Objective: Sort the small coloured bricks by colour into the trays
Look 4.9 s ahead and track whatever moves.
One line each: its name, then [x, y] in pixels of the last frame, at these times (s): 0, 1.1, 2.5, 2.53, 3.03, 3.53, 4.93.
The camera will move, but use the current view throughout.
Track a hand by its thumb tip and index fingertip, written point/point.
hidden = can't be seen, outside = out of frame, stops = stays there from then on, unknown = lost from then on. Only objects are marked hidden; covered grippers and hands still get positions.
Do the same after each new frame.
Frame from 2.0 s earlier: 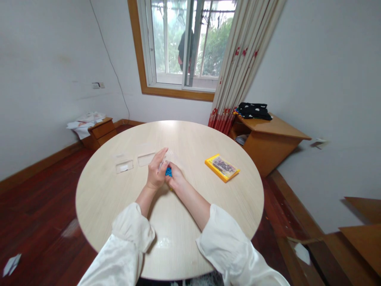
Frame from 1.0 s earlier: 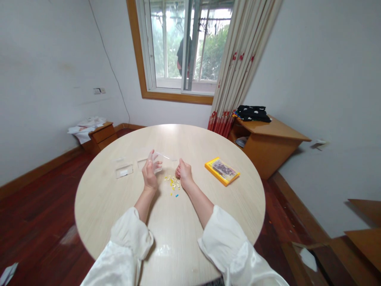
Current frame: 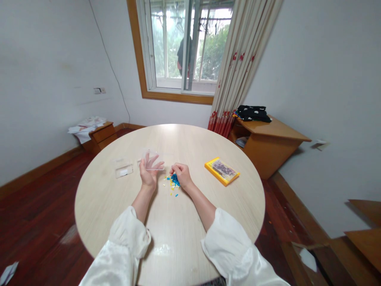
clear plastic hinged box: [155, 163] [169, 159] [169, 155] stops
clear plastic hinged box: [224, 168] [224, 168] [168, 163] [165, 165] [161, 164] [171, 169] [177, 166]
bunch of small brown bricks: [224, 168] [224, 168] [168, 164] [165, 165] [159, 165] [173, 173] [177, 171]
left hand: [142, 158]/[148, 151] [154, 163]/[156, 159] [159, 157]/[171, 158] [158, 157]/[170, 158] [157, 160]/[164, 157] [163, 159]/[174, 158] [172, 166]/[171, 156]
right hand: [172, 166]/[171, 174] [177, 166]/[171, 164] [170, 170]/[169, 157] [166, 172]/[165, 159] [160, 172]/[159, 162] [181, 150]/[181, 151] [177, 161]/[172, 161]

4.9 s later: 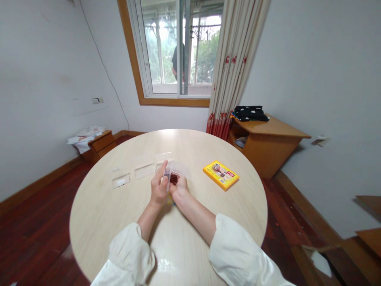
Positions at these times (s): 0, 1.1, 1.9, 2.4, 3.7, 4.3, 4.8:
clear plastic hinged box: [173, 174] [155, 167] [149, 170] [149, 170] [156, 170] [188, 163] [184, 164]
left hand: [168, 174]/[167, 163] [144, 167]/[153, 160] [135, 168]/[146, 161] [135, 167]/[147, 161] [144, 167]/[156, 164] [145, 169]/[149, 168] [154, 173]/[157, 168]
right hand: [174, 168]/[169, 168] [168, 171]/[169, 173] [179, 166]/[179, 175] [175, 167]/[172, 176] [162, 180]/[160, 177] [194, 164]/[193, 165] [192, 169]/[191, 169]

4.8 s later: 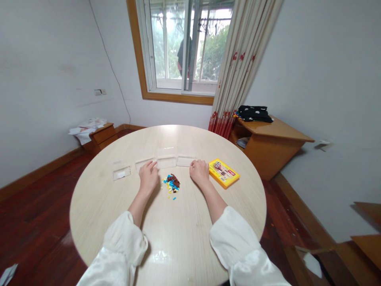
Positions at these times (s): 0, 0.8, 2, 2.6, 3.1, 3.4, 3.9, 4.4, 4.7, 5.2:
yellow plastic hinged box: [223, 173] [223, 173] [219, 174] [177, 171] [172, 171] [174, 167] [169, 160] [174, 162] [170, 167] [161, 162]
bunch of small green bricks: hidden hidden hidden hidden [166, 170] [177, 173] [177, 171] [183, 176] [181, 180] [175, 172]
left hand: [155, 168]/[158, 163] [161, 171]/[159, 165] [161, 168]/[160, 161] [161, 161]/[181, 165] [160, 162]/[178, 163] [157, 161]/[178, 163] [153, 161]/[173, 158] [160, 163]/[171, 159] [159, 159]/[169, 161] [151, 156]/[153, 162]
right hand: [192, 166]/[192, 166] [190, 166]/[189, 162] [212, 178]/[218, 163] [173, 176]/[175, 157] [169, 173]/[171, 158] [186, 156]/[187, 154] [192, 153]/[191, 157] [191, 157]/[188, 158] [185, 158]/[182, 161] [184, 160]/[176, 161]

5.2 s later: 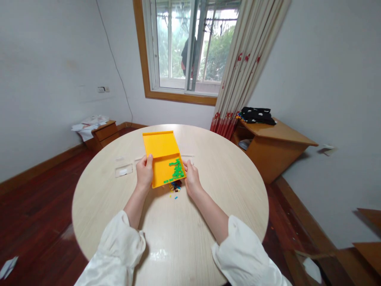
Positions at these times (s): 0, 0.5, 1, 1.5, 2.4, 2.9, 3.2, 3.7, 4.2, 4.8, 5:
yellow plastic hinged box: [165, 160] [163, 158] [169, 156] [176, 157] [164, 156] [161, 156] [162, 156] [173, 161] [176, 164] [177, 164] [179, 166]
bunch of small green bricks: [177, 171] [176, 169] [173, 167] [180, 173] [180, 173] [176, 183] stops
left hand: [154, 154]/[155, 160] [154, 155]/[154, 164] [157, 158]/[156, 167] [169, 165]/[164, 174] [153, 159]/[152, 170] [149, 160]/[149, 169] [150, 161]/[151, 168] [158, 167]/[155, 174] [161, 170]/[160, 173] stops
right hand: [187, 160]/[179, 160] [183, 164]/[181, 165] [182, 166]/[180, 166] [182, 167]/[182, 166] [182, 167]/[181, 169] [182, 173]/[177, 169] [179, 171]/[175, 169] [178, 169]/[173, 172] [177, 168]/[174, 173] [178, 168]/[176, 174] [178, 167]/[177, 175]

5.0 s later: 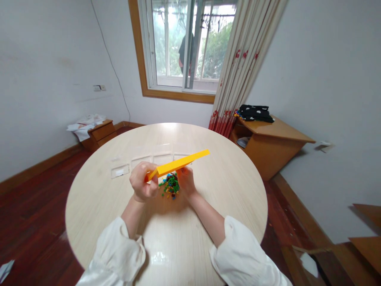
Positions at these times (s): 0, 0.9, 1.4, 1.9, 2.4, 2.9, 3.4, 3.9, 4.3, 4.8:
yellow plastic hinged box: [176, 166] [165, 164] [211, 152] [209, 160] stops
left hand: [156, 174]/[157, 174] [149, 156]/[153, 160] [152, 157]/[155, 161] [169, 167]/[173, 166] [176, 171]/[179, 169] [168, 165]/[173, 166] [167, 164]/[172, 166] [174, 170]/[175, 173] [175, 169]/[177, 171] [172, 166]/[175, 167]
right hand: [176, 166]/[175, 174] [175, 162]/[172, 156] [221, 149]/[218, 151] [219, 155]/[218, 156] [217, 157]/[215, 156] [187, 165]/[185, 158] [161, 197]/[162, 178] [171, 185]/[163, 175] [173, 179]/[166, 173] [169, 175]/[173, 176]

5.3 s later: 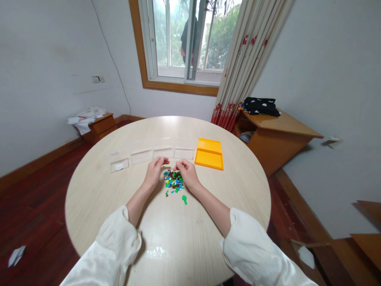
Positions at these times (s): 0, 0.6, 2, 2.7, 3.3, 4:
left hand: [165, 157]/[168, 160] [173, 161]/[175, 161] [172, 190]/[176, 178] [171, 178]/[175, 178] [172, 176]/[172, 175] [172, 185]/[173, 184]
right hand: [176, 162]/[176, 168] [173, 165]/[171, 162] [178, 197]/[169, 175] [180, 179]/[174, 178] [179, 178]/[174, 178] [176, 180]/[172, 182]

